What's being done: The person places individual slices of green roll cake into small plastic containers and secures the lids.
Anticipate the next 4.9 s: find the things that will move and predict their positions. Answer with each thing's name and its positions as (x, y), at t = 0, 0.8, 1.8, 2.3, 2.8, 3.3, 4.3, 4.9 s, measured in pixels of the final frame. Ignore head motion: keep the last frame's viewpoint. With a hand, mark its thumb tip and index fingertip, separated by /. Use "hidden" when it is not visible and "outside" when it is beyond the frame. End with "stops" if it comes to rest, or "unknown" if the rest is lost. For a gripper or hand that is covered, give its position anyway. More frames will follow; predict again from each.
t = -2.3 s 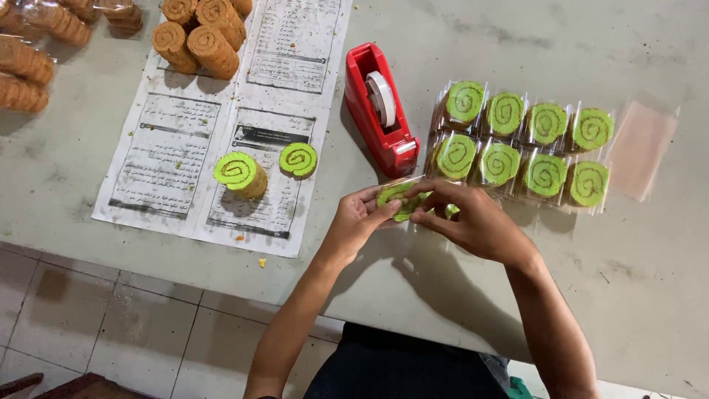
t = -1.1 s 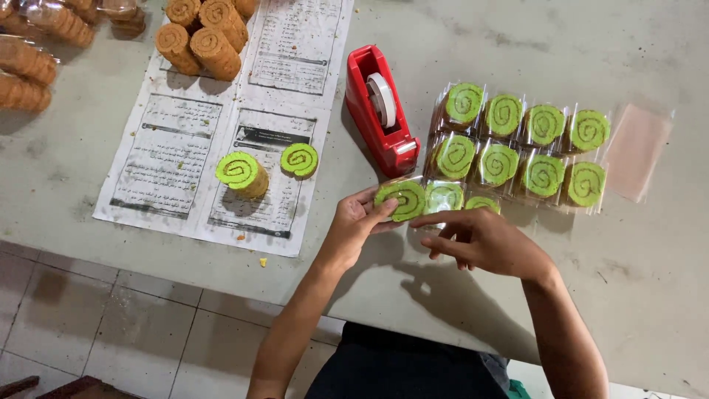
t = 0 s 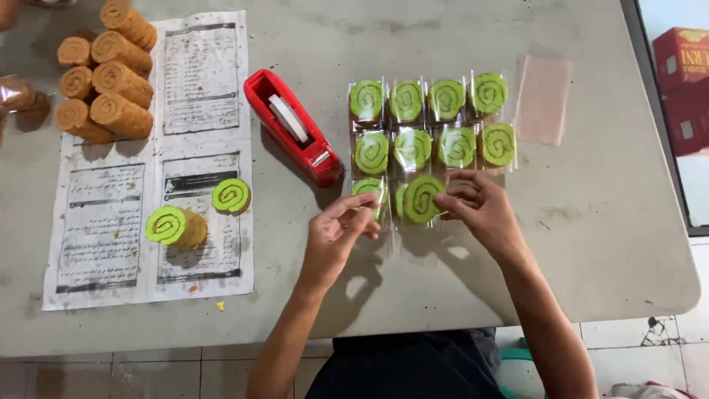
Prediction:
clear plastic wrapper sheet: hidden hidden (531, 96) (533, 96) (551, 93) (470, 138) (386, 191) (371, 197)
left hand: (371, 216)/(377, 197) (336, 198)/(346, 195) (319, 200)/(330, 201) (319, 201)/(329, 202) (323, 198)/(334, 197) (325, 193)/(336, 190) (349, 186)/(350, 179) (346, 185)/(347, 179)
right hand: (436, 198)/(449, 175) (437, 196)/(445, 184) (535, 102)/(561, 107) (558, 102)/(561, 98) (596, 93)/(596, 87) (493, 127)/(491, 120) (419, 169)/(422, 156) (548, 107)/(551, 103)

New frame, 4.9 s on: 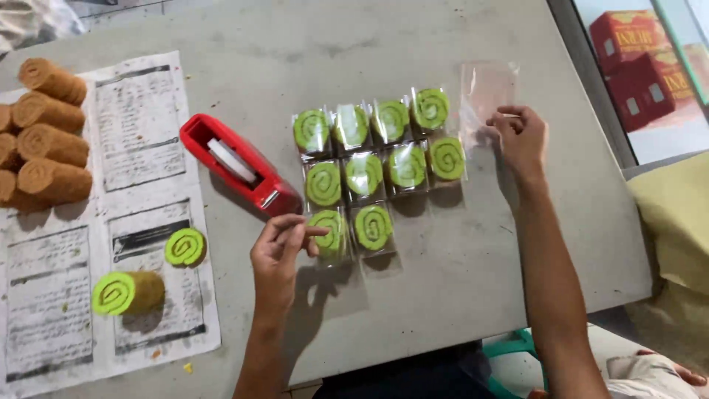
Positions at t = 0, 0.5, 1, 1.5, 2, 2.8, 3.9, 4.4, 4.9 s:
green roll cake slice: (185, 246) (185, 246) (185, 246) (185, 246) (185, 246) (185, 245) (211, 311) (228, 306) (240, 309)
clear plastic wrapper sheet: (329, 235) (329, 231) (289, 249) (271, 270) (221, 304) (207, 351) (207, 331) (218, 323) (227, 325)
left hand: (301, 228)/(302, 220) (298, 223)/(302, 214) (276, 238)/(280, 224) (243, 259)/(266, 232) (190, 291)/(211, 260) (169, 347)/(190, 314) (149, 319)/(195, 285) (169, 307)/(210, 281) (197, 306)/(227, 282)
right hand: (495, 114)/(498, 109) (498, 110)/(524, 96) (309, 247)/(305, 234) (287, 269)/(285, 260) (289, 317)/(281, 297) (183, 277)/(155, 244) (182, 364)/(135, 339) (211, 351)/(169, 329) (224, 355)/(175, 328)

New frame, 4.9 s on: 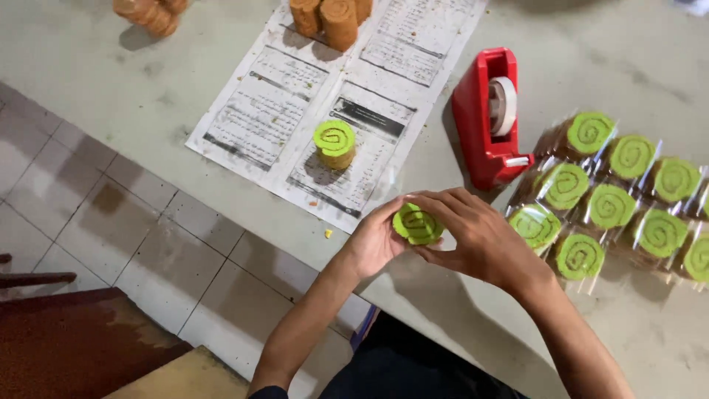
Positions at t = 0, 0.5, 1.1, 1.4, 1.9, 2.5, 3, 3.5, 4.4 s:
green roll cake slice: (418, 223) (492, 256) (525, 268) (530, 262) (535, 260) (543, 267) (550, 277) (560, 275) (567, 274)
clear plastic wrapper sheet: (407, 226) (489, 255) (536, 261) (535, 263) (535, 268) (543, 279) (551, 283) (567, 279) (575, 277)
left hand: (403, 193)/(429, 194) (489, 255)/(504, 234) (528, 260)/(542, 239) (529, 253)/(538, 233) (530, 249)/(535, 222) (555, 263)/(556, 224) (569, 274)/(575, 233) (568, 298)/(580, 240) (577, 277)/(588, 233)
right hand: (417, 248)/(409, 198) (560, 234)/(569, 197) (578, 243)/(579, 228) (567, 272)/(567, 258) (577, 273)/(574, 262) (573, 277)/(607, 248) (575, 288)/(606, 261) (589, 285)/(617, 260) (573, 298)/(584, 299)

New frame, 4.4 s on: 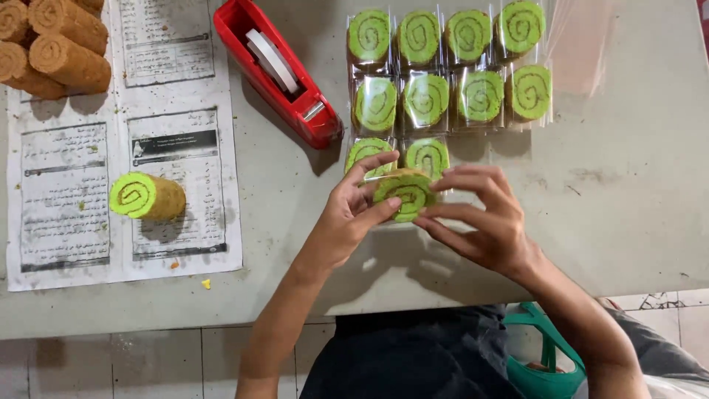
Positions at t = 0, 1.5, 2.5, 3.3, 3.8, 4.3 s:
green roll cake slice: (404, 196) (392, 198) (298, 172) stops
clear plastic wrapper sheet: (404, 198) (392, 198) (298, 172) stops
left hand: (401, 200)/(395, 148) (377, 208)/(372, 157) (290, 181)/(274, 145) stops
right hand: (417, 218)/(422, 214) (410, 203)/(432, 145) (298, 94)/(303, 100) (304, 109)/(312, 115) (313, 124)/(331, 130) (319, 132)/(333, 132)

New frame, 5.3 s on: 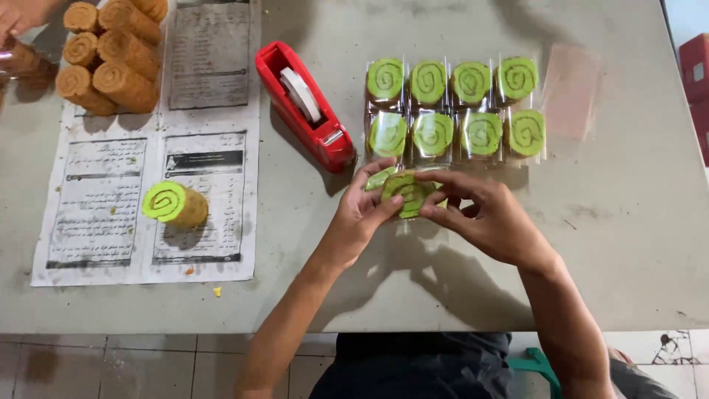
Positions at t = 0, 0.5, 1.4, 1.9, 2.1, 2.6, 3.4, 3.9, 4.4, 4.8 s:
green roll cake slice: (408, 195) (409, 199) (414, 206) (412, 207) (416, 209) (411, 200) (469, 207) (436, 186) stops
clear plastic wrapper sheet: (408, 195) (409, 199) (414, 206) (412, 207) (416, 209) (413, 201) (469, 207) (436, 186) stops
left hand: (400, 199)/(395, 157) (402, 204)/(395, 163) (407, 212)/(399, 165) (399, 210)/(394, 168) (404, 212)/(403, 172) (403, 206)/(396, 169) (454, 247)/(453, 227) (441, 248)/(442, 235) (442, 247)/(445, 238) (449, 242)/(451, 239)
right hand: (422, 208)/(420, 180) (423, 214)/(424, 200) (425, 228)/(410, 199) (432, 249)/(416, 221) (442, 254)/(423, 227) (459, 250)/(449, 232) (490, 204)/(486, 199) (453, 181)/(456, 170) (479, 173)/(488, 155) (597, 101)/(608, 103)

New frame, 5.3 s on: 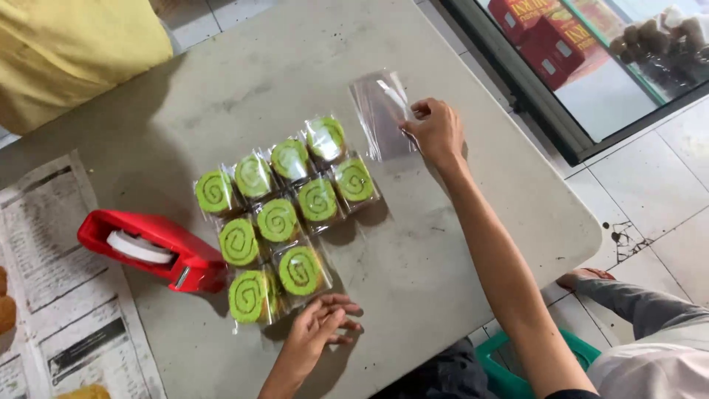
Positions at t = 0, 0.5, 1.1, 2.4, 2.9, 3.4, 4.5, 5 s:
clear plastic wrapper sheet: (382, 114) (383, 115) (388, 115) (287, 299) (230, 362) outside outside outside
left hand: (341, 311)/(349, 303) (339, 312)/(347, 304) (339, 313)/(348, 307) (275, 297)/(296, 262) (187, 356)/(213, 312) outside outside outside
right hand: (399, 122)/(415, 107) (413, 113)/(411, 112) (423, 107)/(420, 107) (312, 293)/(315, 268) (313, 359)/(309, 326) outside/(114, 390) outside outside

